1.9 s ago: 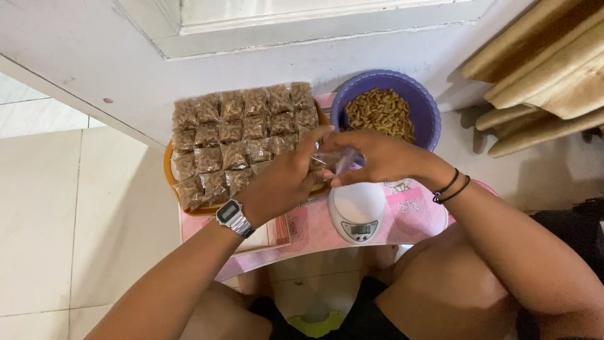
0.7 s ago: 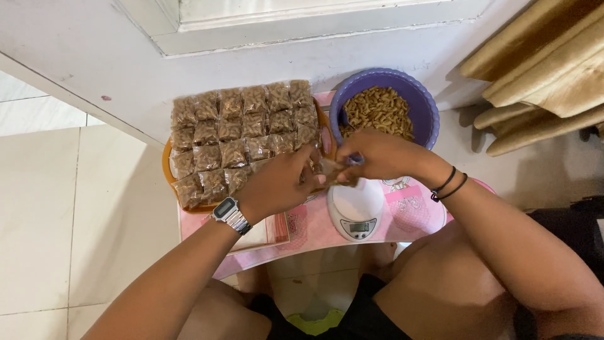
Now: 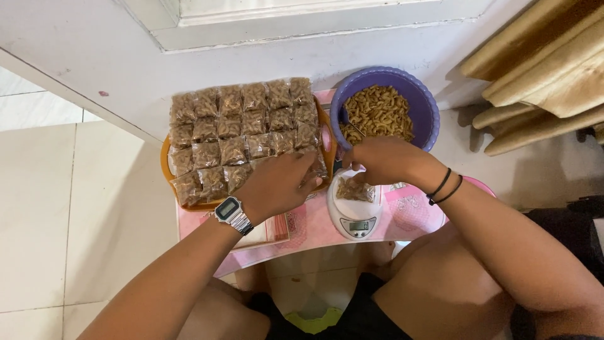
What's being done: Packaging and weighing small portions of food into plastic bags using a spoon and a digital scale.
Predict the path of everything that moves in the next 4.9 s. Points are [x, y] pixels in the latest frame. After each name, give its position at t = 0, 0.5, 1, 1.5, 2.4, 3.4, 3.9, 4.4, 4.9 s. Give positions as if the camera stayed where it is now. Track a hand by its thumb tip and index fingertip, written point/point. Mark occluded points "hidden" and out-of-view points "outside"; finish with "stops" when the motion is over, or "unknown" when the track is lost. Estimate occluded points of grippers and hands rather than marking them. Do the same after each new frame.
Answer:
small clear bag of snacks: [356, 190] [356, 190] [356, 190] [353, 191] [311, 142] [326, 127] [313, 135] [315, 135] [311, 114]
left hand: [317, 181]/[312, 169] [317, 184]/[310, 173] [313, 184]/[308, 170] [310, 188]/[306, 180] [301, 155]/[289, 134] [318, 155]/[283, 99] [308, 149]/[292, 104] [309, 142]/[297, 132] [285, 123]/[284, 111]
right hand: [355, 182]/[347, 171] [350, 189]/[337, 178] [351, 191]/[341, 184] [341, 188]/[340, 181] [326, 148]/[319, 118] [328, 128]/[336, 84] [317, 154]/[313, 119] [320, 145]/[326, 103] [311, 130]/[312, 95]

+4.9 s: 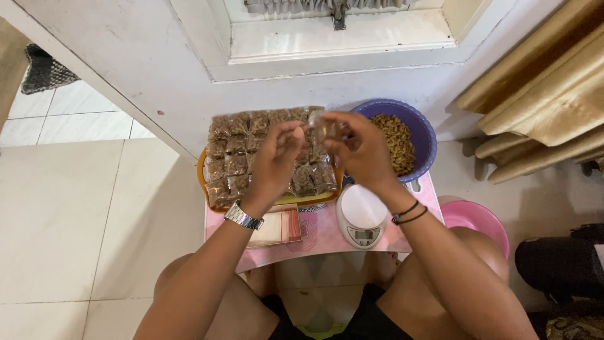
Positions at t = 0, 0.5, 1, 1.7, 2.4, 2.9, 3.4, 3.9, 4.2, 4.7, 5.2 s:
small clear zip bag: hidden hidden hidden hidden hidden hidden hidden [341, 178] [369, 169] [359, 186] [354, 184]
left hand: [303, 136]/[302, 128] [305, 170]/[310, 167] [310, 195]/[309, 188] [309, 197]/[311, 189] [308, 191]/[308, 187] [280, 183]/[298, 171] [294, 178]/[304, 175] [330, 180]/[332, 168] [346, 197]/[348, 192] [357, 184]/[355, 193] [352, 177]/[351, 191]
right hand: [323, 143]/[325, 116] [322, 148]/[316, 127] [313, 140]/[315, 127] [320, 143]/[319, 125] [316, 138]/[319, 127] [294, 221]/[294, 219] [288, 221]/[290, 225] [358, 174]/[360, 178] [377, 166]/[394, 172] [354, 192]/[368, 194] [349, 187]/[359, 191]

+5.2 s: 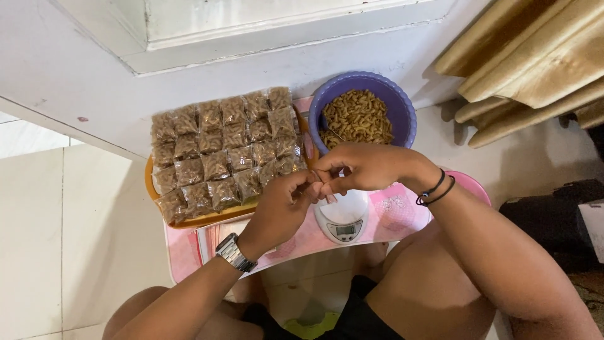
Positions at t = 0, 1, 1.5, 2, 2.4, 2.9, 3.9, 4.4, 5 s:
small clear zip bag: [325, 189] [312, 177] [313, 182] [305, 174] [303, 171] [302, 171] [288, 170] [286, 172] [289, 178]
metal spoon: [334, 134] [334, 134] [334, 134] [334, 134] hidden hidden [343, 144] [343, 125] [366, 106]
left hand: [321, 181]/[322, 198] [303, 185]/[303, 198] [309, 188]/[301, 201] [312, 198]/[299, 156] [295, 184]/[295, 160] [310, 191]/[302, 149] [302, 181]/[293, 151] [298, 182]/[292, 153] [298, 191]/[295, 163]
right hand: [320, 192]/[332, 196] [324, 170]/[325, 167] [314, 183]/[318, 187] [309, 183]/[313, 178] [310, 179]/[304, 168] [304, 175]/[302, 163] [345, 145]/[345, 139] [363, 131]/[357, 123] [389, 116]/[385, 107]

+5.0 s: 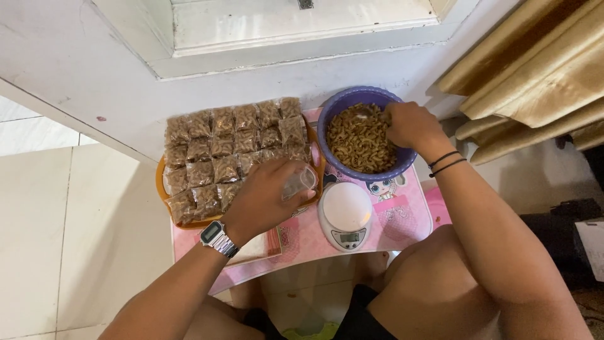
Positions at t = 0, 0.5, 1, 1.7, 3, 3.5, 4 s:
metal spoon: [374, 118] [364, 137] [357, 139] [347, 136] [358, 130] [356, 133] [355, 142]
right hand: [395, 128]/[391, 120] [380, 132]/[370, 129] [369, 133]/[371, 136] [364, 126]/[364, 132] [380, 121]/[373, 122] [375, 124]/[367, 125] [371, 130]/[366, 134]

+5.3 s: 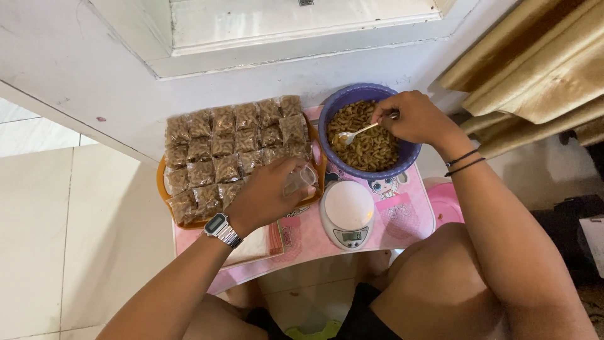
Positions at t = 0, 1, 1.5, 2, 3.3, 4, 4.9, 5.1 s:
metal spoon: [361, 130] [331, 139] [361, 123] [361, 134] [342, 150] [353, 122] [360, 136] [361, 133]
right hand: [380, 118]/[372, 119] [347, 132]/[343, 132] [382, 116]/[374, 119] [374, 127]/[367, 130] [361, 141]/[356, 142] [375, 116]/[365, 115] [376, 127]/[367, 131] [380, 120]/[372, 125]

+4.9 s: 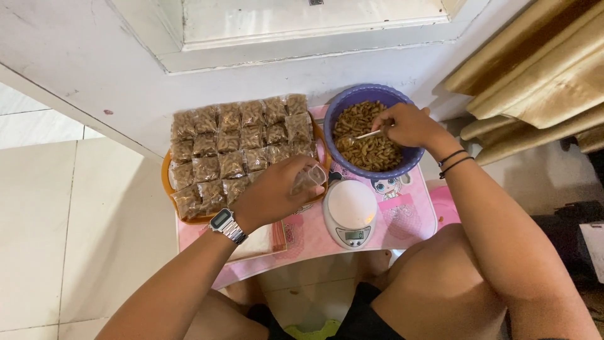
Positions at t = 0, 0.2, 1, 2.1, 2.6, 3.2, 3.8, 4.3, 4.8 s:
small clear zip bag: [310, 178] [310, 178] [309, 177] [305, 172] [310, 177] [308, 171] [309, 172] [315, 170] [313, 164]
metal spoon: [366, 135] [367, 132] [357, 136] [335, 130] [349, 128] [369, 133] [369, 136] [366, 130] [343, 124]
left hand: [322, 193]/[319, 167] [321, 194]/[319, 169] [319, 190]/[319, 167] [319, 181]/[314, 162] [324, 186]/[320, 166] [324, 179]/[315, 158] [320, 181]/[316, 161] [327, 177]/[323, 159] [325, 170]/[322, 154]
right hand: [382, 127]/[372, 131] [385, 120]/[377, 125] [379, 123]/[371, 126] [354, 122]/[349, 119] [370, 120]/[366, 119] [397, 131]/[382, 120] [391, 125]/[383, 129] [393, 122]/[386, 128] [370, 121]/[366, 121]

